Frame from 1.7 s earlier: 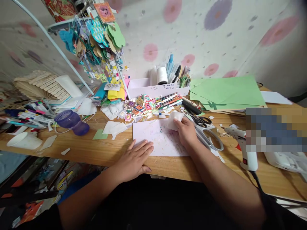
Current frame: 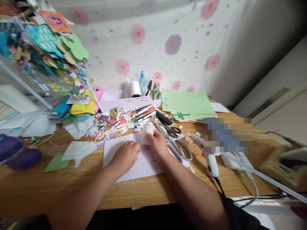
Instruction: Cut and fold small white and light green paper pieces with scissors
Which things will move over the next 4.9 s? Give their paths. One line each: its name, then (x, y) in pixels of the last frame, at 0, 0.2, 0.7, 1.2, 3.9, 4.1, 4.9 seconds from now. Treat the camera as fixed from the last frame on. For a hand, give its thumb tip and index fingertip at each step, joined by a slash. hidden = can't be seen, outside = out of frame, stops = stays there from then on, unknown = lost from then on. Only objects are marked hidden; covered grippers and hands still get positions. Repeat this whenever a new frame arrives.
small white paper piece: (148, 133) (147, 134) (147, 134) (147, 135) (134, 157) (133, 156) (132, 153)
left hand: (135, 150)/(136, 153) (120, 140)/(124, 136) (123, 132)/(126, 131) (123, 136)/(129, 136) (129, 149)/(126, 155) (129, 149)/(126, 154) (128, 146)/(125, 152)

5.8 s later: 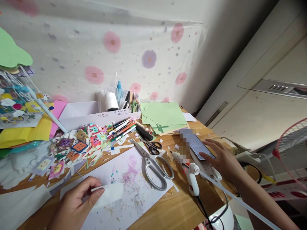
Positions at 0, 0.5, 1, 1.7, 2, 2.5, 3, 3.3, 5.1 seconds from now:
small white paper piece: (108, 194) (106, 193) (105, 216) (108, 191) (112, 190) (107, 200) (109, 200) (106, 203) (105, 202)
left hand: (103, 187)/(99, 194) (101, 185)/(97, 188) (97, 205)/(94, 208) outside outside outside outside outside outside

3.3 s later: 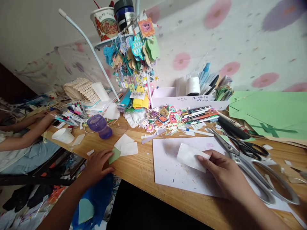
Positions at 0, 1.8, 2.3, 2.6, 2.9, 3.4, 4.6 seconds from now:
small light green paper piece: (115, 155) hidden (155, 146) (163, 141) (180, 141) (192, 136) (183, 134)
large silver scissors: (249, 167) (249, 167) (249, 167) (249, 167) (249, 167) (249, 167) (235, 156)
left hand: (112, 165)/(113, 153) (131, 154)/(135, 152) (149, 143)/(149, 147) (159, 136)/(158, 141) (177, 134)/(176, 138) (184, 136)/(179, 140) (179, 131)/(175, 136)

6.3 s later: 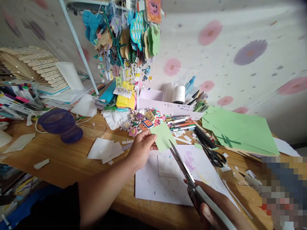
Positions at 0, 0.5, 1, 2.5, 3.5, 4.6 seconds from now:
small light green paper piece: (163, 136) (165, 137) (165, 137) (167, 138) (171, 142) (167, 143)
large silver scissors: hidden (190, 178) (189, 178) (206, 177) (205, 174) (187, 175)
left hand: (158, 133)/(155, 138) (161, 136)/(158, 140) (161, 136)/(157, 140) (167, 135)/(164, 130) (170, 140)/(167, 139) (166, 142)/(162, 144)

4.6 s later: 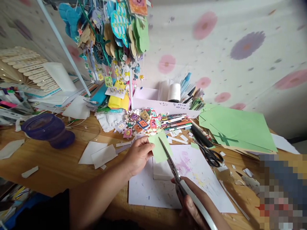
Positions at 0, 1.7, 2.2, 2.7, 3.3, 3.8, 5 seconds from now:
small light green paper piece: (160, 147) (152, 152) (151, 154) (151, 153) (152, 157) (152, 156) (158, 171)
large silver scissors: (179, 183) (186, 190) (183, 188) (180, 187) (183, 186) (206, 174) (218, 175)
left hand: (158, 146)/(154, 148) (155, 144)/(151, 150) (155, 146)/(150, 151) (154, 147)/(151, 150) (156, 149)/(153, 152) (156, 149)/(156, 149) (165, 162)/(165, 164)
right hand: (184, 192)/(174, 180) (194, 207)/(178, 181) unknown

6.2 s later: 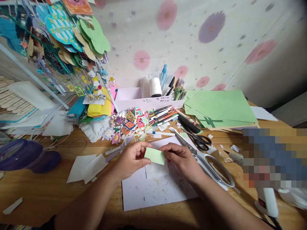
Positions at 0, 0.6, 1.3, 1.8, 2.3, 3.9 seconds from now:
small light green paper piece: (155, 156) (153, 149) (159, 158) (157, 166) (155, 159) (143, 152)
large silver scissors: (204, 160) (204, 160) (204, 160) (204, 160) (195, 159) hidden
left hand: (153, 162)/(152, 149) (150, 156)/(149, 145) (151, 167)/(154, 153) (145, 162)/(149, 160) (152, 155)/(149, 160) (142, 149)/(137, 153)
right hand: (163, 150)/(159, 152) (162, 154)/(160, 141) (164, 154)/(166, 154) (161, 161)/(162, 162) (196, 162)/(193, 156) unknown

